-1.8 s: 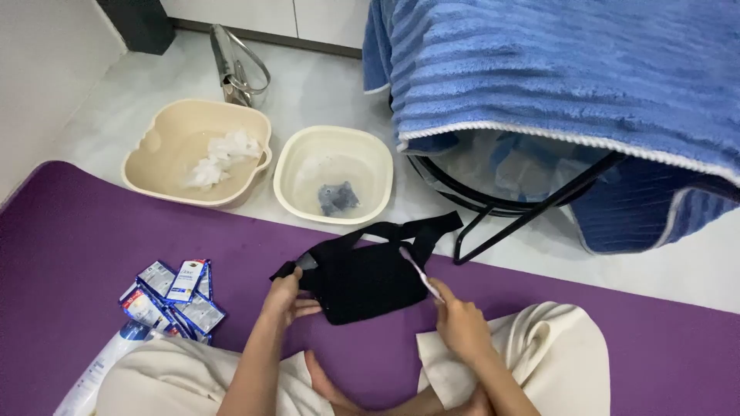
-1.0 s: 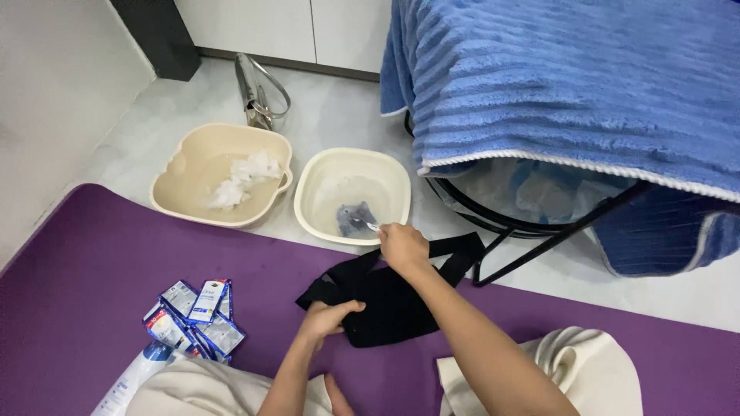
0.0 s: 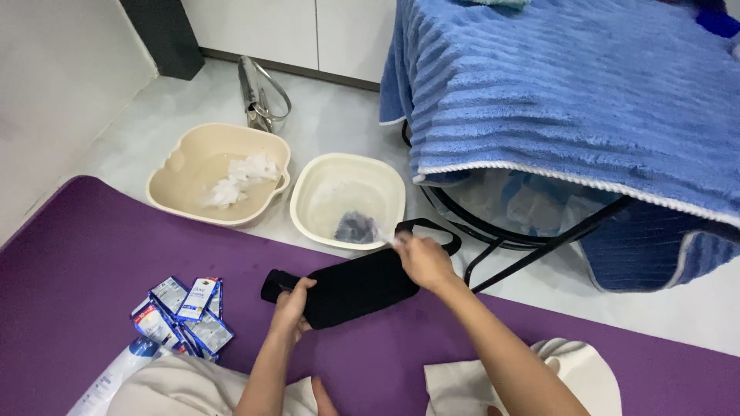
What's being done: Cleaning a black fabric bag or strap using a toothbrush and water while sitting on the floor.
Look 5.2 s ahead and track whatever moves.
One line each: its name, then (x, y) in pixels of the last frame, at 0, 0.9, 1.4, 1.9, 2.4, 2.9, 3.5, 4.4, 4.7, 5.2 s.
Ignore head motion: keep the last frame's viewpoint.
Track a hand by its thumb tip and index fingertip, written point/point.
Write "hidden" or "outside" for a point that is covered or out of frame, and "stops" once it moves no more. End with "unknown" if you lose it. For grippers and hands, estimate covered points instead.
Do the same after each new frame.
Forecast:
black fabric waist bag: (356, 287) (348, 284) (353, 284) (354, 282) (356, 277) (360, 276) (370, 287) (366, 295) stops
purple and white toothbrush: (392, 240) (404, 305) (410, 298) (393, 312) (354, 342) (367, 322) (412, 305) (418, 302) (383, 309) (389, 310)
left hand: (309, 281)/(308, 294) (310, 286)/(319, 295) (314, 288)/(326, 296) (317, 287)/(330, 298) (320, 290)/(332, 298) (325, 288)/(338, 298) (323, 286)/(336, 295) (322, 288)/(328, 299) (323, 288)/(330, 299) (327, 287)/(305, 297)
right hand: (399, 246)/(399, 243) (427, 331)/(420, 315) (431, 333)/(427, 311) (417, 353)/(406, 335) (385, 374)/(374, 354) (400, 351)/(387, 329) (421, 311)/(434, 308) (426, 304)/(447, 307) (391, 311)/(413, 313) (396, 313)/(413, 315)

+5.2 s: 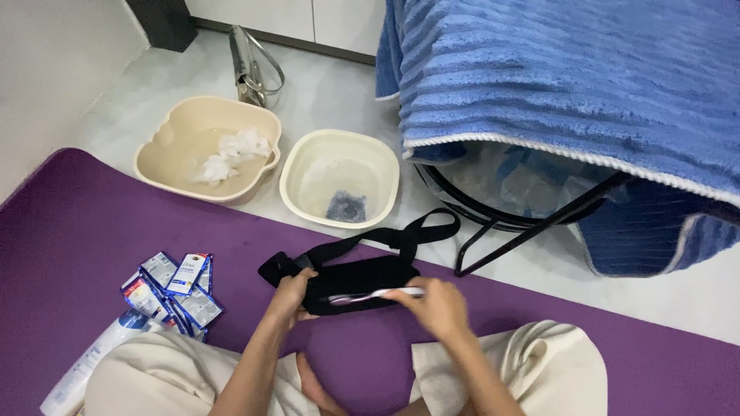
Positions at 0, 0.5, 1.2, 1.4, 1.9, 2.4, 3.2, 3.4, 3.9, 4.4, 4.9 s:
black fabric waist bag: (358, 283) (351, 281) (359, 289) (358, 289) (358, 288) (367, 290) (359, 279) (360, 278) (354, 265) (348, 253) (342, 256)
purple and white toothbrush: (379, 294) (469, 268) (371, 306) (371, 302) (465, 261) (454, 264) (389, 228) (380, 207) (373, 207) (381, 216) (398, 216)
left hand: (318, 270)/(297, 280) (309, 265)/(290, 277) (307, 272)/(317, 285) (307, 272)/(318, 286) (312, 268)/(296, 279) (341, 275)/(326, 258) (322, 259)/(297, 272) (316, 258)/(297, 274) (301, 240)/(293, 254) (332, 310)/(335, 238) (318, 273)/(315, 243)
right hand: (385, 296)/(404, 298) (482, 282)/(488, 299) (380, 311)/(405, 317) (381, 304)/(405, 308) (478, 271)/(482, 284) (462, 274)/(472, 277) (400, 238)/(400, 235) (392, 215)/(394, 216) (382, 205)/(382, 215) (395, 219)/(394, 217) (417, 237)/(410, 222)

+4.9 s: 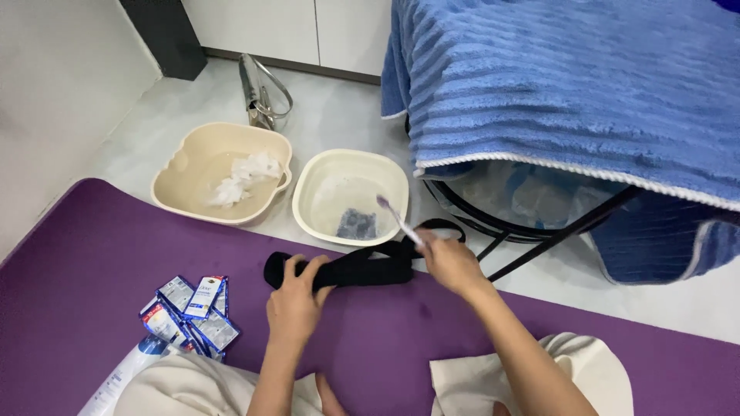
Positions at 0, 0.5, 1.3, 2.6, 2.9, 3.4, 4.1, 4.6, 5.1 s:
black fabric waist bag: (353, 270) (350, 263) (345, 272) (345, 270) (345, 268) (344, 269) (344, 271) (344, 272) (359, 316)
purple and white toothbrush: (406, 229) (432, 265) (401, 278) (405, 284) (405, 287) (400, 284) (408, 284) (426, 278) (430, 286)
left hand: (330, 289)/(325, 259) (323, 283)/(313, 256) (325, 277)/(311, 257) (325, 278)/(310, 260) (325, 277)/(311, 258) (325, 278)/(308, 259) (326, 284)/(313, 261) (324, 292)/(314, 265) (331, 338)/(330, 317)
right hand: (426, 249)/(418, 234) (448, 288)/(443, 271) (423, 306)/(419, 282) (408, 307)/(399, 309) (409, 311)/(402, 311) (407, 312)/(401, 313) (423, 312)/(418, 297) (434, 304)/(431, 297) (430, 300)/(417, 295)

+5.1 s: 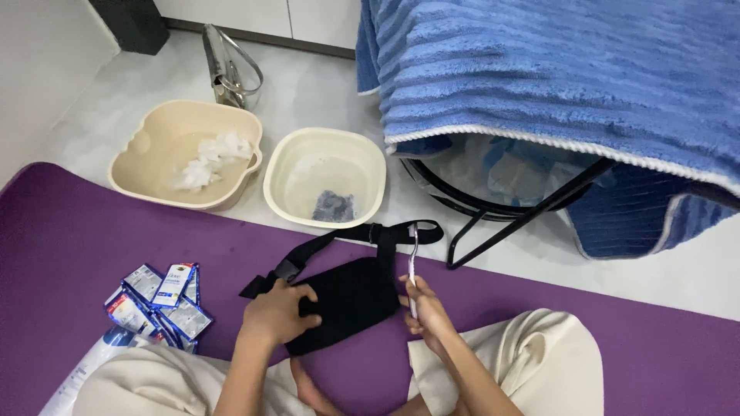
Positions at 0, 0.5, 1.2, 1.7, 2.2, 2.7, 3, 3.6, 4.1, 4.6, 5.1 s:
black fabric waist bag: (341, 300) (351, 294) (338, 296) (329, 289) (326, 291) (321, 290) (327, 290) (317, 289) (321, 290) stops
purple and white toothbrush: (412, 269) (413, 264) (393, 256) (398, 274) (364, 282) (381, 289) (358, 270) (354, 277) (359, 276) (359, 266) (360, 261)
left hand: (312, 324)/(312, 303) (334, 324)/(343, 255) (349, 262)/(343, 240) (322, 259)/(315, 252) (303, 256)/(308, 250) (287, 253)/(300, 248) (298, 262)/(307, 250) (283, 262)/(289, 249) (290, 261)/(297, 253) (287, 257)/(298, 250) (293, 254)/(304, 238)
right hand: (412, 284)/(400, 279) (410, 277)/(398, 272) (394, 281)/(378, 263) (408, 299)/(402, 271) (391, 315)/(375, 290) (413, 324)/(393, 293) (386, 304)/(368, 278) (386, 309)/(366, 286) (390, 305)/(368, 279) (382, 289)/(366, 268) (380, 282)/(361, 264)

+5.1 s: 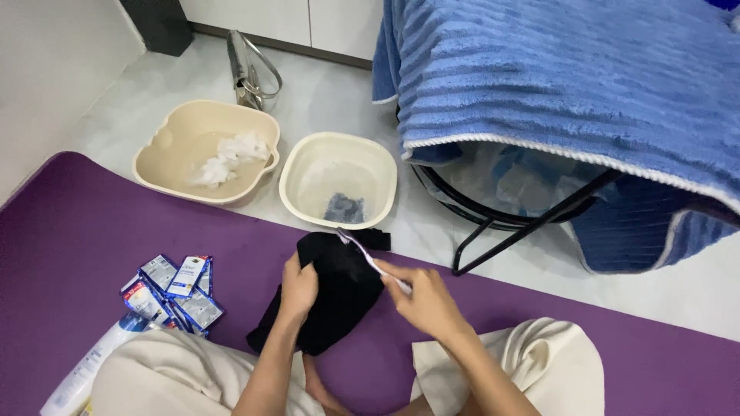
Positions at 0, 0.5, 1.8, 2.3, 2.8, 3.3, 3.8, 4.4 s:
black fabric waist bag: (334, 291) (328, 289) (328, 290) (330, 292) (330, 294) (366, 331) (367, 323) (351, 311)
purple and white toothbrush: (372, 262) (402, 284) (371, 295) (353, 278) (379, 295) (414, 279) (414, 281) (411, 268)
left hand: (306, 254)/(317, 239) (294, 249)/(307, 251) (297, 254)/(305, 250) (303, 255)/(311, 253) (282, 252)/(303, 244) (333, 264)/(355, 260) (337, 261)/(354, 263) (342, 279)/(337, 245)
right hand: (391, 284)/(373, 266) (422, 319)/(412, 286) (401, 334)/(387, 304) (372, 307)/(361, 284) (396, 322)/(386, 295) (411, 294)/(398, 292) (400, 316)/(399, 298) (381, 289)/(385, 286)

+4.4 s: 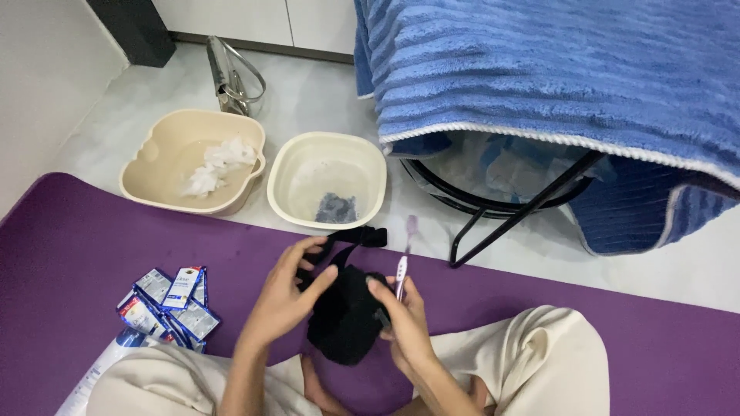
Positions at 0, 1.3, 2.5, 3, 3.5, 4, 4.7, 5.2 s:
black fabric waist bag: (346, 312) (305, 263) (305, 263) (311, 263) (311, 262) (307, 265) (319, 274) (320, 277)
purple and white toothbrush: (404, 263) (371, 197) (372, 277) (384, 263) (369, 273) (359, 274) (397, 271) (397, 265)
left hand: (333, 281)/(326, 247) (289, 302)/(297, 282) (324, 292)/(308, 241) (331, 295)/(319, 245) (332, 292)/(318, 243) (305, 293)/(295, 246) (301, 296)/(298, 251) (308, 303)/(306, 259)
right hand: (375, 287)/(380, 284) (379, 210)/(382, 196) (393, 294)/(384, 277) (411, 281)/(400, 262) (398, 288)/(385, 268) (384, 286)/(371, 268) (417, 283)/(408, 266) (413, 278)/(407, 261)

